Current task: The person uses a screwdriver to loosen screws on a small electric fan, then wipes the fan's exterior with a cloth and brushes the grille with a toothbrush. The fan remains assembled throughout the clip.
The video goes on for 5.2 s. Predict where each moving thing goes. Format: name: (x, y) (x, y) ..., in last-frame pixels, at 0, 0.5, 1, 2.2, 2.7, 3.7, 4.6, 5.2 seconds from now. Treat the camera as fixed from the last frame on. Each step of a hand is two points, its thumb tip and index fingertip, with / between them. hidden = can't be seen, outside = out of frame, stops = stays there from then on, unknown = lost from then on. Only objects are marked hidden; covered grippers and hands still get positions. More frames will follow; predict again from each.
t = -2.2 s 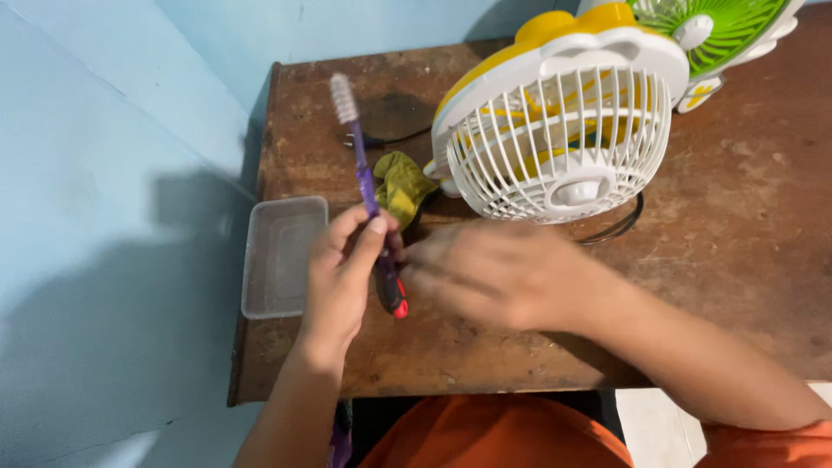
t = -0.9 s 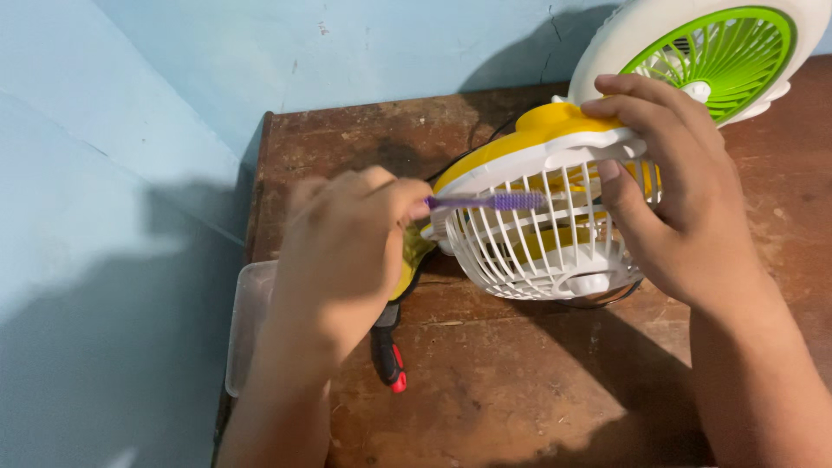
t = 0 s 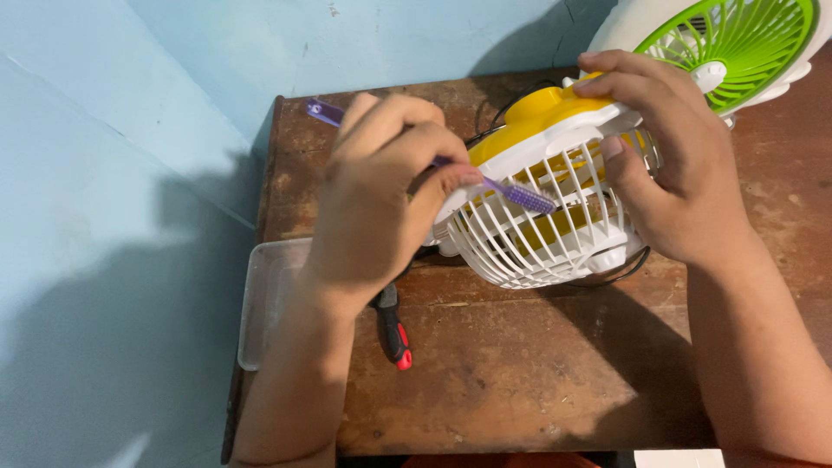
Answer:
purple toothbrush: (435, 160) (476, 201) (454, 182) (459, 172) (466, 179) (460, 175) (466, 188) (441, 158)
left hand: (479, 178)/(459, 168) (521, 220)/(500, 207) (496, 198)/(479, 191) (498, 193)/(481, 188) (509, 205)/(481, 193) (496, 198)/(477, 184) (496, 212)/(479, 197) (477, 177)/(454, 159)

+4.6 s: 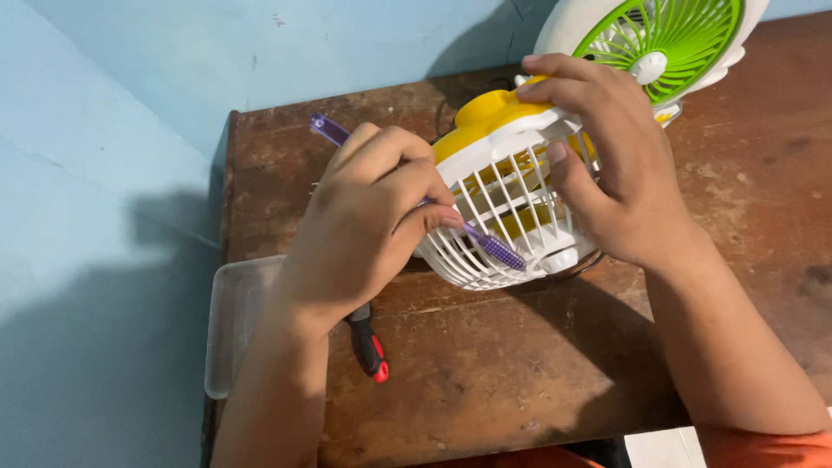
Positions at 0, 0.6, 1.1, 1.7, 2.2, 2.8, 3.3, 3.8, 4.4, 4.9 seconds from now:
purple toothbrush: (422, 195) (394, 167) (377, 150) (424, 196) (420, 184) (386, 159) (397, 166) (443, 206) (396, 161) (389, 159)
yellow and white electric fan: (507, 191) (498, 196) (495, 198) (495, 200) (496, 195) (488, 201) (489, 202) (491, 201) (492, 197) (494, 204)
left hand: (454, 218)/(437, 204) (431, 184)/(406, 168) (418, 157)/(396, 150) (475, 214)/(451, 207) (475, 196)/(455, 192) (428, 159)/(404, 156) (448, 177)/(423, 167) (493, 219)/(471, 204) (446, 157)/(429, 161) (435, 161)/(409, 155)
right hand: (559, 153)/(533, 96) (549, 150)/(529, 100) (545, 160)/(523, 105) (546, 152)/(522, 101) (545, 151)/(523, 98) (540, 158)/(514, 106) (535, 160)/(511, 110) (545, 157)/(520, 105) (543, 147)/(519, 101) (561, 149)/(515, 108)

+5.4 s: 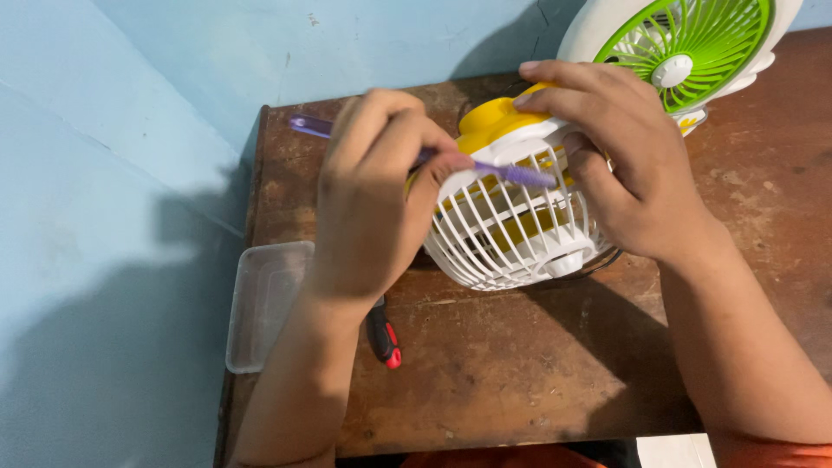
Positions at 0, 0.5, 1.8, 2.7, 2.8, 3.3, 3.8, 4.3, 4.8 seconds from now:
purple toothbrush: (425, 155) (456, 185) (515, 89) (498, 63) (492, 63) (522, 111) (523, 82) (509, 142) (511, 72)
yellow and white electric fan: (510, 194) (517, 198) (520, 194) (532, 202) (533, 202) (529, 201) (529, 201) (527, 200) (539, 200)
left hand: (475, 156)/(448, 149) (505, 199)/(478, 188) (573, 153)/(576, 101) (518, 109)/(509, 76) (511, 119)/(497, 85) (551, 167)/(555, 136) (590, 152)/(581, 102) (518, 167)/(525, 146) (537, 130)/(516, 92)
right hand: (585, 153)/(534, 103) (583, 150)/(533, 105) (578, 145)/(551, 95) (573, 150)/(541, 86) (576, 156)/(541, 90) (572, 149)/(543, 88) (578, 152)/(545, 99) (567, 155)/(536, 98) (581, 155)/(536, 94)

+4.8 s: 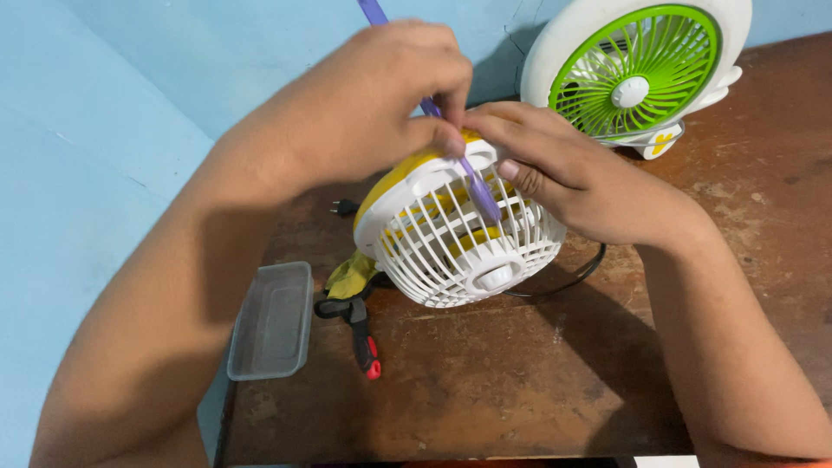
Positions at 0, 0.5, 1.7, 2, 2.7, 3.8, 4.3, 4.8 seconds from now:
purple toothbrush: (430, 107) (447, 125) (442, 121) (457, 130) (470, 147) (394, 252) stops
left hand: (462, 154)/(436, 123) (489, 175)/(473, 151) (462, 163)/(445, 136) (497, 183)/(484, 154) (486, 185)/(479, 155) (428, 259)/(396, 247) (435, 266)/(399, 252) (433, 257)/(393, 251)
right hand: (505, 173)/(460, 123) (499, 170)/(474, 116) (506, 172)/(483, 137) (506, 165)/(493, 141) (507, 159)/(493, 136) (525, 156)/(535, 89) (654, 299)/(717, 223) (638, 320)/(696, 245)

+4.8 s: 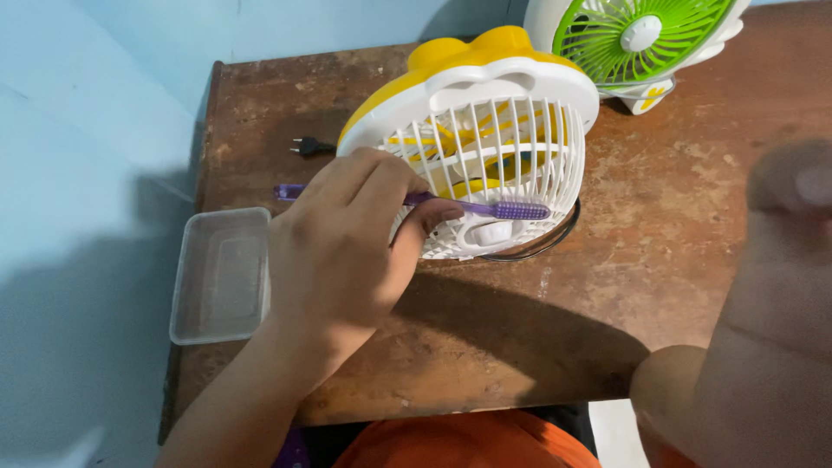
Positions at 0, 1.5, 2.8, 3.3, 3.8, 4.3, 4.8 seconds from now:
purple toothbrush: (413, 200) (432, 189) (374, 233) (392, 235) (356, 208) (354, 161) (338, 160)
yellow and white electric fan: (473, 147) (473, 147) (471, 159) (465, 168) (465, 171) (453, 191) (435, 193)
left hand: (453, 208)/(408, 199) (471, 197)/(432, 182) (413, 231)/(371, 221) (420, 234)/(382, 225) (387, 223)/(353, 206) (409, 190)/(368, 156) (378, 196)/(347, 165)
right hand: (710, 278)/(795, 193) (749, 223)/(812, 102) (561, 145)/(570, 67) (558, 169)/(575, 59) (563, 170)/(577, 69) (554, 160)/(521, 61) (493, 120)/(476, 56)

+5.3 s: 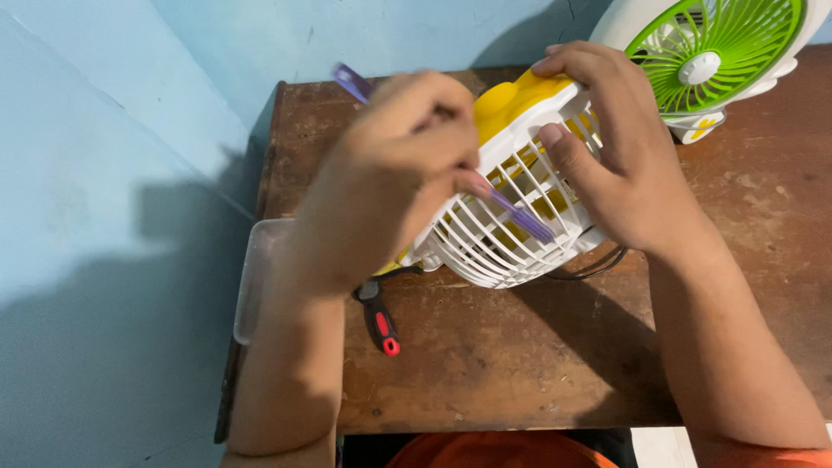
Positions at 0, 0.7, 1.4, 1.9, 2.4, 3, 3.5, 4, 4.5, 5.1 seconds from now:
purple toothbrush: (447, 157) (436, 155) (424, 152) (411, 142) (436, 165) (425, 160) (440, 164) (394, 136) (427, 163) (400, 157)
left hand: (505, 171)/(480, 169) (486, 184)/(456, 169) (465, 178)/(429, 162) (455, 166)/(419, 150) (481, 197)/(458, 178) (481, 185)/(454, 173) (472, 197)/(453, 173) (436, 168)/(396, 151) (465, 197)/(446, 176) (443, 185)/(411, 150)

